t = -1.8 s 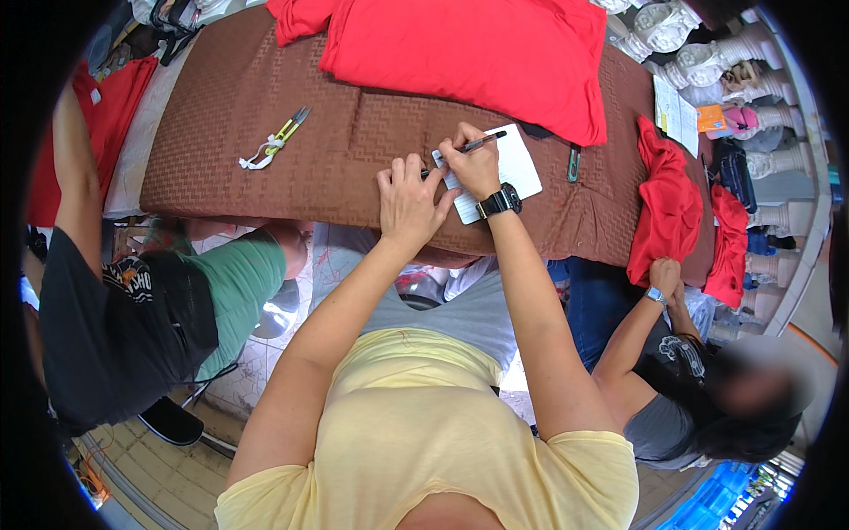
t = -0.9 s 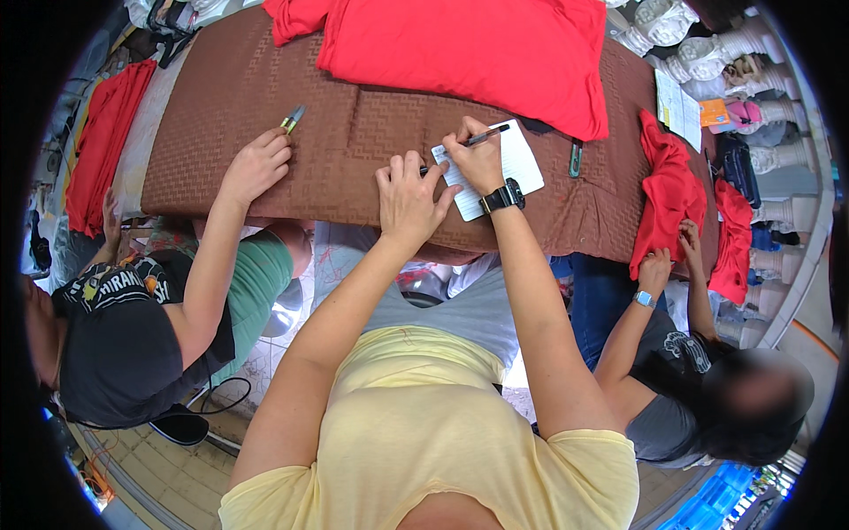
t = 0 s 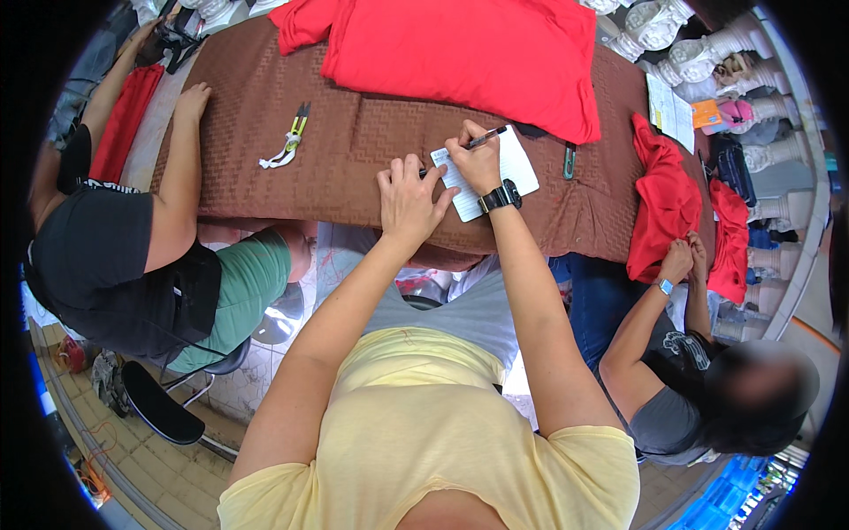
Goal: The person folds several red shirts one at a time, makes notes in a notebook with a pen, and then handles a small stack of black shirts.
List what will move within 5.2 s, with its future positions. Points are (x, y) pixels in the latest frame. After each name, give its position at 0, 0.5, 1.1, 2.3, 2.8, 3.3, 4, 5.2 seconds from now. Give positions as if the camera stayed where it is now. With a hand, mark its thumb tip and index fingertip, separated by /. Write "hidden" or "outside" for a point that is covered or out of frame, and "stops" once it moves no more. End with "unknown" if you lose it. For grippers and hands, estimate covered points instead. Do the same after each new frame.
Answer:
black pen: (478, 142) (507, 217) (543, 200) (539, 200) (538, 206) (537, 204) (487, 222) (513, 218)
black pen cap: (423, 174) (393, 156) (443, 183) (456, 181) (428, 181) stops
left hand: (456, 191)/(442, 171) (429, 163)/(422, 144) (467, 205)/(467, 187) (479, 207)/(476, 181) (456, 198)/(449, 174) (456, 201)/(448, 176) stops
right hand: (452, 139)/(464, 146) (477, 189)/(478, 176) (511, 171)/(520, 162) (521, 180)/(535, 178) (519, 181)/(534, 178) (519, 178)/(533, 175) (460, 212)/(476, 192) (492, 186)/(505, 177)

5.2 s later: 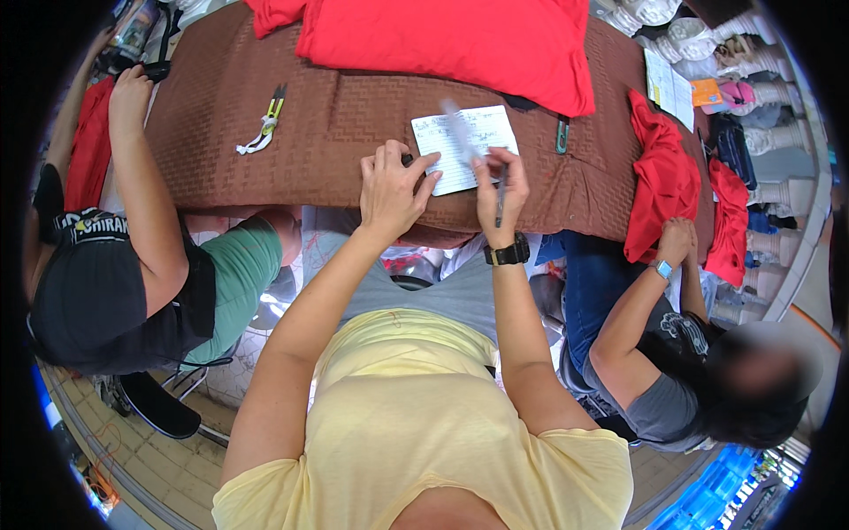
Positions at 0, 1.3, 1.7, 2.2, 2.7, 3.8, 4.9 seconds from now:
black pen: (501, 193) (533, 168) (537, 171) (503, 188) (521, 171) (503, 177) (463, 112)
black pen cap: (406, 159) hidden (409, 159) (396, 152) (420, 148) (414, 144) (403, 145)
right hand: (478, 161)/(492, 151) (520, 152)/(539, 138) (521, 149)/(539, 138) (479, 147)/(469, 146) (508, 147)/(524, 143) (467, 153)/(495, 137) (431, 107)/(445, 119)

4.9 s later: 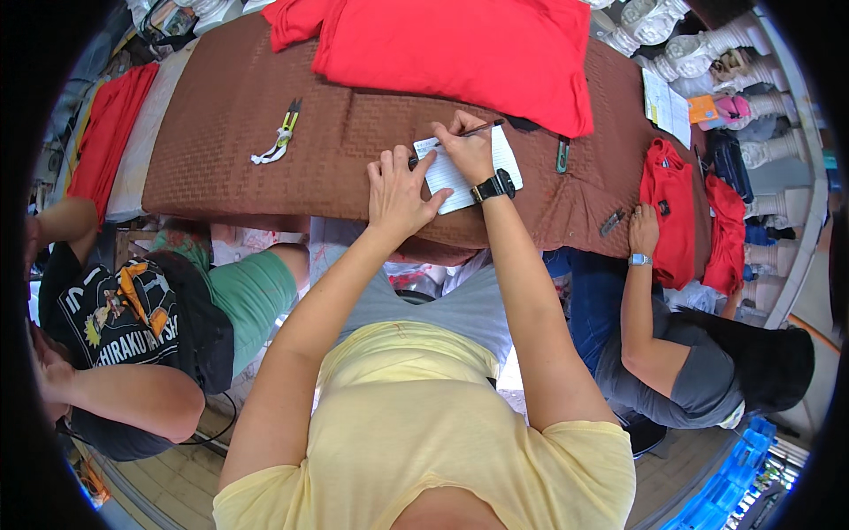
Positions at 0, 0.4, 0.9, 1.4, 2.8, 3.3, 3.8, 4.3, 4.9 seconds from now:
black pen: (470, 132) (465, 133) (465, 132) (468, 130) (455, 136) (453, 137) (456, 136) (455, 136) (479, 132)
left hand: (450, 193)/(432, 154) (449, 194)/(431, 156) (448, 193)/(432, 156) (447, 194)/(431, 156) (439, 195)/(429, 170) stops
right hand: (439, 127)/(452, 139) (438, 131)/(450, 139) (441, 130)/(453, 139) (440, 129)/(453, 137) (426, 140)/(441, 144) (425, 141)/(440, 144) (427, 142)/(442, 145) (429, 140)/(444, 144) (441, 121)/(457, 128)

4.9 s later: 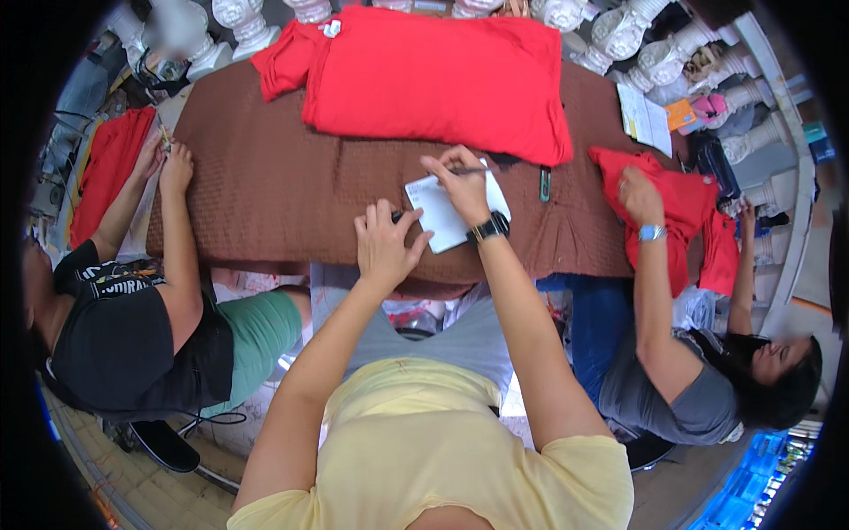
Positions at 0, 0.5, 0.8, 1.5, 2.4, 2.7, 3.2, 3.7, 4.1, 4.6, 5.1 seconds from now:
black pen: (463, 171) (480, 212) (473, 214) (467, 215) (473, 220) (489, 225) (484, 219) (535, 162) (563, 136) (689, 48) (561, 23)
black pen cap: (397, 216) (372, 99) (362, 39) (459, 49) (453, 70) (451, 79) (383, 88) (318, 104) hidden hidden hidden
stack of red shirts: (436, 79) (436, 79) (436, 79) (436, 79) (435, 87) (439, 75) (446, 76) (451, 77) (461, 51) (478, 4) (431, 70)
left hand: (431, 235)/(420, 213) (382, 125)/(371, 99) (392, 54)/(385, 45) (475, 74)/(475, 60) (364, 20)/(354, 13) (441, 101)/(457, 86) (432, 107)/(432, 80) (332, 130)/(341, 95) (332, 27)/(337, 6) unknown
right hand: (426, 164)/(442, 169) (458, 202)/(463, 187) (453, 204)/(459, 192) (459, 204)/(462, 194) (460, 210)/(469, 198) (479, 207)/(486, 201) (472, 204)/(483, 195) (536, 162)/(539, 137) (563, 127)/(569, 111) (700, 16)/(703, 10) (557, 7)/outside

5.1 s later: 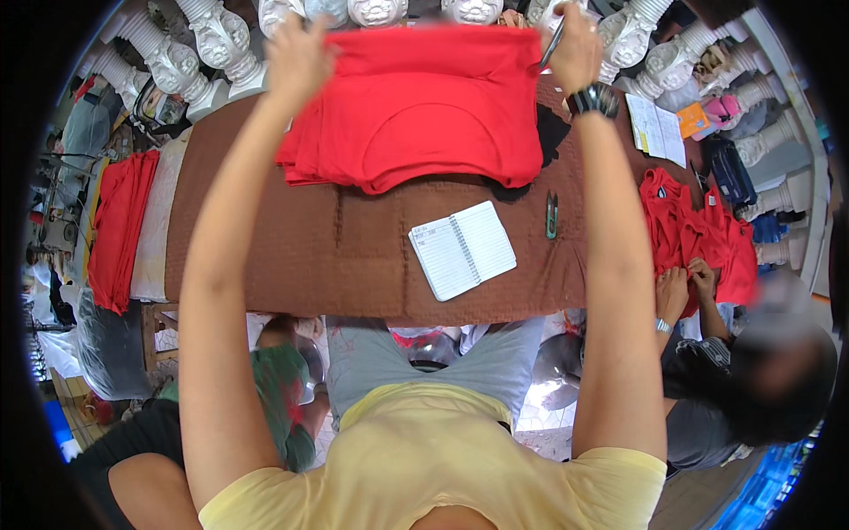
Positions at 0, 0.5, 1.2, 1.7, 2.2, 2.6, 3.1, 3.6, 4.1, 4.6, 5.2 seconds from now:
black pen: (553, 40) (463, 154) (473, 131) (456, 242) (463, 231) (461, 227) (460, 229) (462, 229) (468, 226) (470, 225) (483, 235)
black pen cap: hidden (376, 108) (356, 99) (412, 268) (412, 262) (413, 261) (415, 261) (414, 262) (413, 261) (399, 261) (380, 261)
left hand: (333, 45)/(325, 21) (404, 143)/(390, 132) (396, 119)/(377, 116) (442, 283)/(431, 252) stops
right hand: (547, 22)/(558, 9) (450, 135)/(452, 123) (442, 116)/(460, 108) (426, 234)/(436, 229) (424, 220)/(446, 232) (430, 223)/(444, 231) (431, 222)/(444, 230) (437, 221)/(448, 230) (441, 222)/(452, 230) (443, 219)/(454, 229) (448, 220)/(457, 225)

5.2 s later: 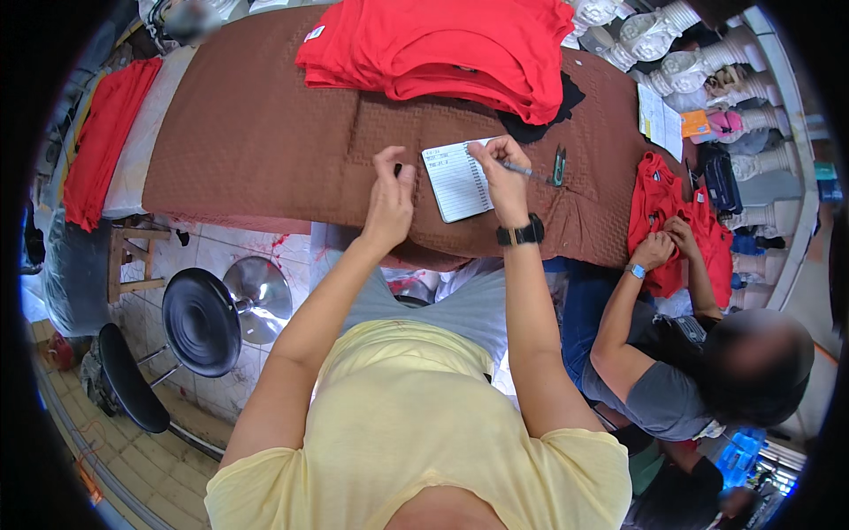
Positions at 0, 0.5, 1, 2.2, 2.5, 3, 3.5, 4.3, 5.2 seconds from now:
black pen: (504, 164) (472, 194) (494, 166) (502, 156) (473, 148) (452, 133) hidden hidden hidden
black pen cap: (398, 170) (420, 182) (484, 146) (495, 139) (471, 130) (450, 124) (441, 125) hidden hidden
left hand: (409, 166)/(400, 149) (434, 192)/(436, 176) (438, 180)/(423, 145) (460, 173)/(448, 147) (449, 151)/(463, 150) (459, 152)/(458, 139) (454, 153)/(438, 114) (449, 158)/(441, 130) (448, 162)/(440, 132)
right hand: (474, 143)/(479, 152) (504, 169)/(459, 184) (487, 180)/(490, 173) (490, 175)/(520, 158) (474, 169)/(482, 155) (475, 162)/(469, 155) (473, 179)/(507, 128) (460, 197)/(477, 174) (459, 202)/(474, 180)

